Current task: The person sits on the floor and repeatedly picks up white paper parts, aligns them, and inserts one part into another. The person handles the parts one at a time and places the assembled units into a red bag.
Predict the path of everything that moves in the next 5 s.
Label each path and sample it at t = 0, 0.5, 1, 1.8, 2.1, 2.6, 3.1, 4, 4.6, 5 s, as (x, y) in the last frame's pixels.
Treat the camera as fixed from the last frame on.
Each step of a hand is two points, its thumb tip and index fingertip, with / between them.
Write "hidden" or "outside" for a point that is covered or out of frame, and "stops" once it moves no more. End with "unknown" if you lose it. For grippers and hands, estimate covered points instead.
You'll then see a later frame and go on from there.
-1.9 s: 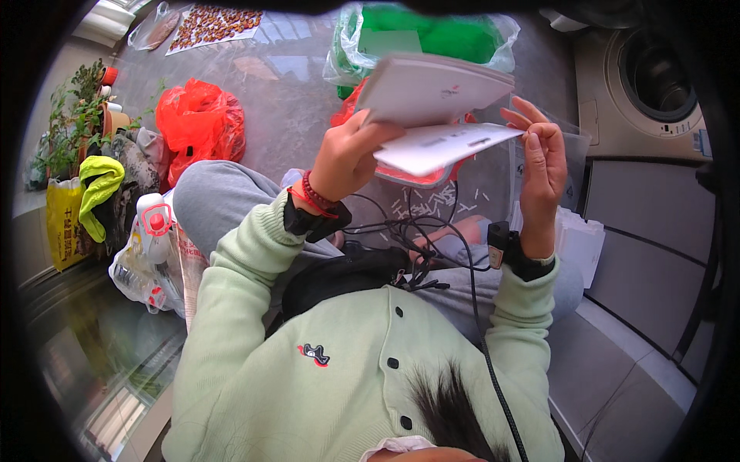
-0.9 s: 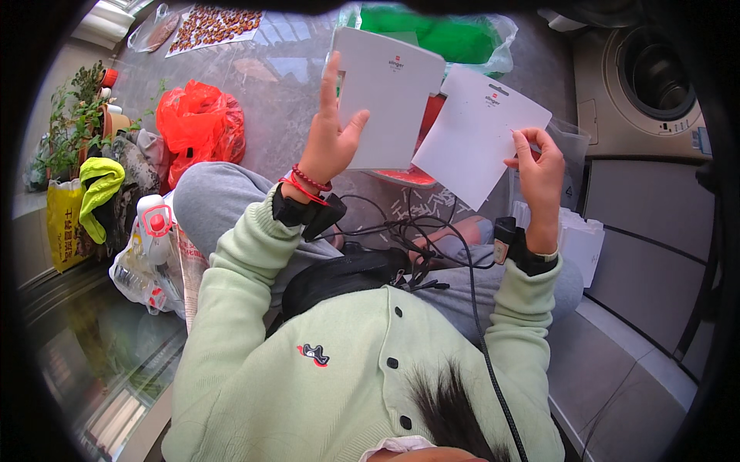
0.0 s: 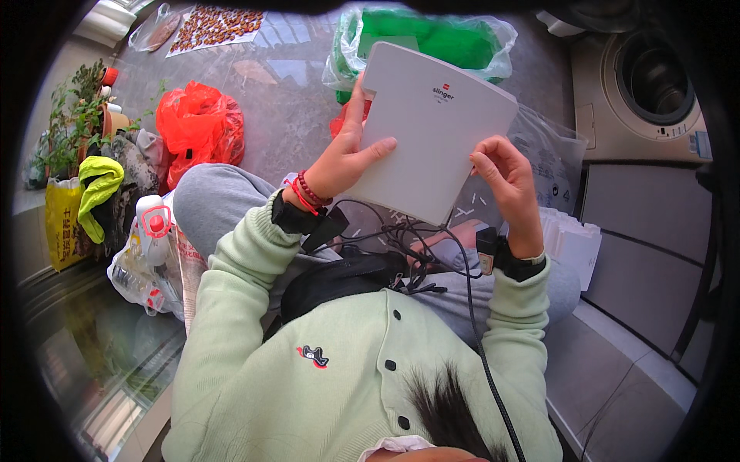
stack of white paper cards: (428, 133) (426, 136) (428, 134) (436, 116) (438, 119) (411, 126) (424, 148) (423, 143) (426, 143) (428, 137)
white paper card: hidden hidden (433, 157) (430, 165) (429, 170) (416, 130) (429, 157) (427, 160) stops
left hand: (393, 142)/(366, 77) (397, 155)/(390, 87) (401, 172)/(422, 118) (400, 167)/(409, 147) (401, 170)/(413, 155) (387, 140)/(387, 119) (406, 161)/(410, 136) (409, 170)/(415, 143) (412, 177)/(423, 147) (411, 181)/(420, 144)
right hand: (474, 157)/(473, 161) (481, 144)/(485, 145) (456, 162)/(462, 160) (484, 158)/(485, 149) (478, 161)/(480, 149) (500, 153)/(489, 141) (444, 150)/(445, 150) (434, 156)/(445, 154) (443, 148)/(452, 150) (438, 150)/(449, 150)

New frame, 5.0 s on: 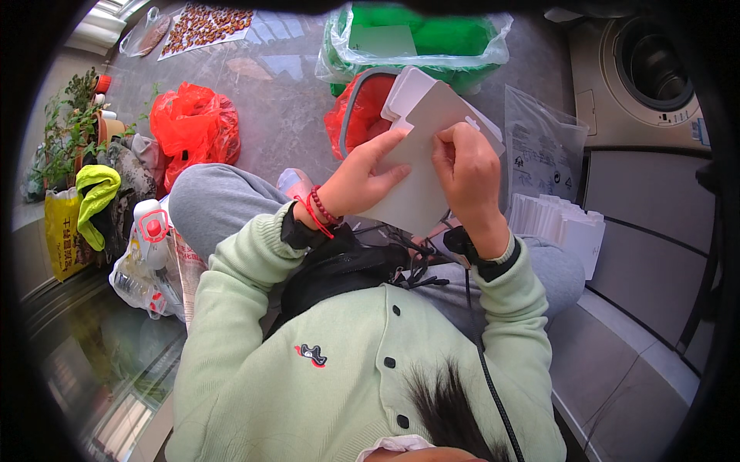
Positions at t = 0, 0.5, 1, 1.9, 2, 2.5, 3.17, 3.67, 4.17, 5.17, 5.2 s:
white paper card: (425, 156) (422, 145) (424, 146) (418, 134) (418, 134) (420, 136) (416, 124) (418, 130) (421, 132) stops
left hand: (408, 173)/(415, 134) (396, 154)/(401, 107) (398, 158)/(407, 119) (392, 144)/(394, 118) (392, 145)/(395, 118) (395, 148)/(398, 121) (382, 132)/(389, 108) (385, 137)/(390, 112) (387, 140)/(392, 113) (394, 150)/(397, 122) (394, 150)/(397, 122)
right hand: (434, 140)/(445, 140) (474, 140)/(483, 143) (470, 146)/(482, 148) (460, 142)/(468, 141) (459, 142)/(469, 141) (459, 144)/(468, 143) (471, 138)/(475, 140) (454, 154)/(459, 156) (465, 149)/(466, 150) (471, 133)/(481, 136) (471, 133)/(481, 136)

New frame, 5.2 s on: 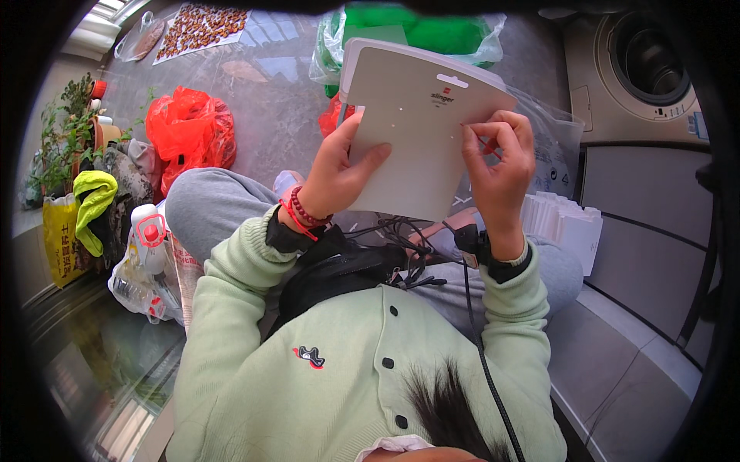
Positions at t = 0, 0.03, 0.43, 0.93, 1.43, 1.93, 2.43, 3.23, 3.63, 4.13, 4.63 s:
stack of white paper cards: (416, 121) (416, 121) (418, 121) (410, 81) (438, 123) (434, 118) (412, 89) (365, 110) (369, 82) (405, 122) (415, 123)
white paper card: (419, 133) (418, 133) (420, 134) (436, 140) (441, 183) (437, 179) (438, 151) (443, 119) (472, 125) (483, 138) hidden
left hand: (388, 150)/(390, 122) (388, 150)/(391, 123) (389, 152)/(392, 123) (366, 154)/(388, 134) (392, 170)/(404, 158) (385, 166)/(402, 155) (364, 157)/(388, 137) (374, 130)/(370, 108) (349, 117)/(360, 87) (373, 125)/(367, 84) (385, 142)/(359, 78)
right hand: (465, 132)/(475, 135) (465, 132)/(475, 135) (467, 133)/(477, 134) (473, 143)/(482, 140) (486, 130)/(480, 132) (489, 134)/(482, 135) (501, 147)/(496, 143) (484, 127)/(481, 130) (506, 125)/(507, 131) (490, 128)/(484, 130) (454, 143)/(453, 147)

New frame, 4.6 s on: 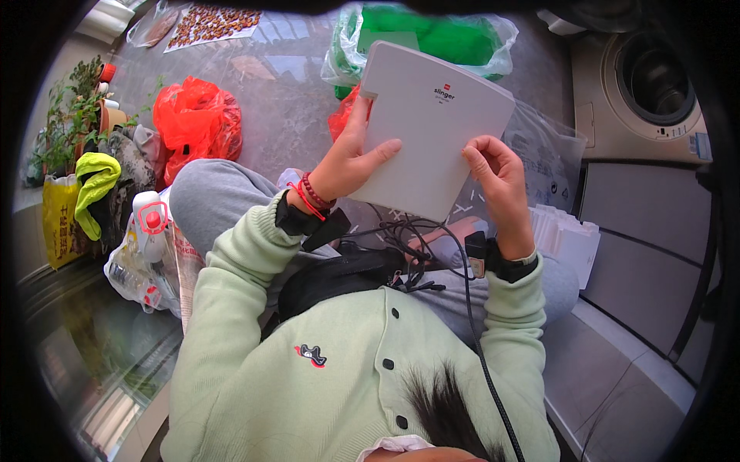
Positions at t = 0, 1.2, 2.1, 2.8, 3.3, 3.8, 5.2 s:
stack of white paper cards: (428, 129) (431, 139) (435, 115) (405, 125) (422, 146) (425, 141) (419, 145)
white paper card: hidden (431, 153) (426, 164) (409, 129) (426, 157) (427, 163) (424, 151)
left hand: (398, 145)/(376, 81) (404, 172)/(425, 116) (401, 167)/(410, 148) (384, 137)/(383, 108) (407, 167)/(411, 131) (410, 173)/(412, 136) (401, 157)/(402, 119)
right hand: (464, 151)/(463, 155) (453, 156)/(459, 154) (475, 152)/(477, 142) (470, 151)/(460, 144) (429, 149)/(436, 149) (428, 154)/(434, 152) (465, 148)/(473, 151)

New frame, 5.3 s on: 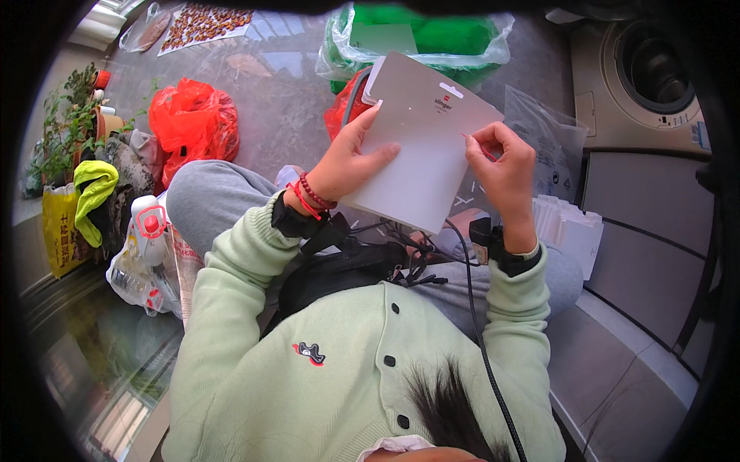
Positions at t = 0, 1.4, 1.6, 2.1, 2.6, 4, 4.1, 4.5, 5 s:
stack of white paper cards: (416, 136) (416, 129) (415, 126) (412, 129) hidden (372, 88) (367, 85) (396, 98) (422, 115)
white paper card: (419, 141) (421, 136) (419, 133) (415, 127) (421, 131) (464, 128) (480, 125) (486, 134) hidden
left hand: (399, 150)/(399, 112) (395, 149)/(400, 115) (393, 144)/(396, 113) (388, 134)/(386, 104) unknown
right hand: (468, 140)/(475, 143) (459, 147)/(466, 144) (459, 142)/(468, 141) (461, 152)/(463, 153) (455, 156)/(458, 154) (503, 126)/(502, 129) (521, 123)/(521, 127) (521, 127)/(515, 127) (472, 152)/(473, 149)

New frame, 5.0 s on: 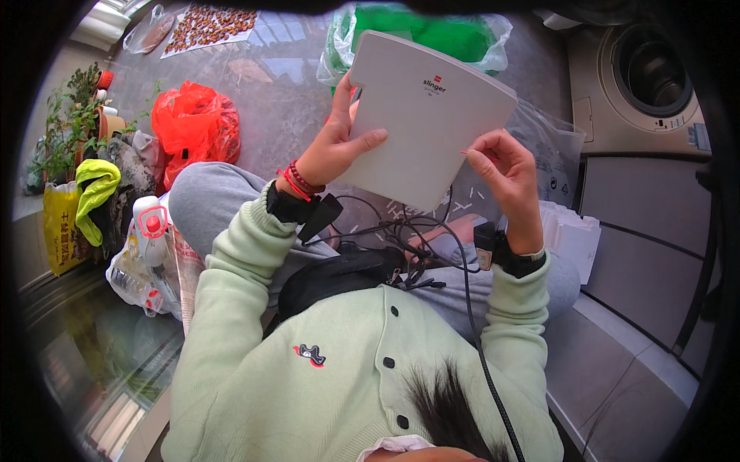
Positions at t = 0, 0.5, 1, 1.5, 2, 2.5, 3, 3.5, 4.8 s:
stack of white paper cards: (421, 120) (420, 135) (422, 137) (426, 106) (427, 109) (401, 115) (391, 117) (408, 123) (421, 140)
white paper card: hidden hidden (424, 160) (424, 154) (422, 159) (403, 112) (491, 103) (489, 134) hidden
left hand: (382, 132)/(358, 68) (394, 153)/(382, 82) (399, 172)/(412, 108) (395, 161)/(402, 137) (394, 165)/(403, 141) (373, 122)/(368, 93) (377, 123)/(360, 80) (385, 128)/(374, 88) (397, 158)/(391, 90)
right hand: (469, 156)/(471, 153) (464, 144)/(472, 143) (449, 157)/(458, 154) (482, 141)/(481, 135) (473, 145)/(475, 127) (475, 133)/(481, 120) (552, 120)/(545, 128) (511, 120)/(502, 116) (467, 135)/(469, 102)

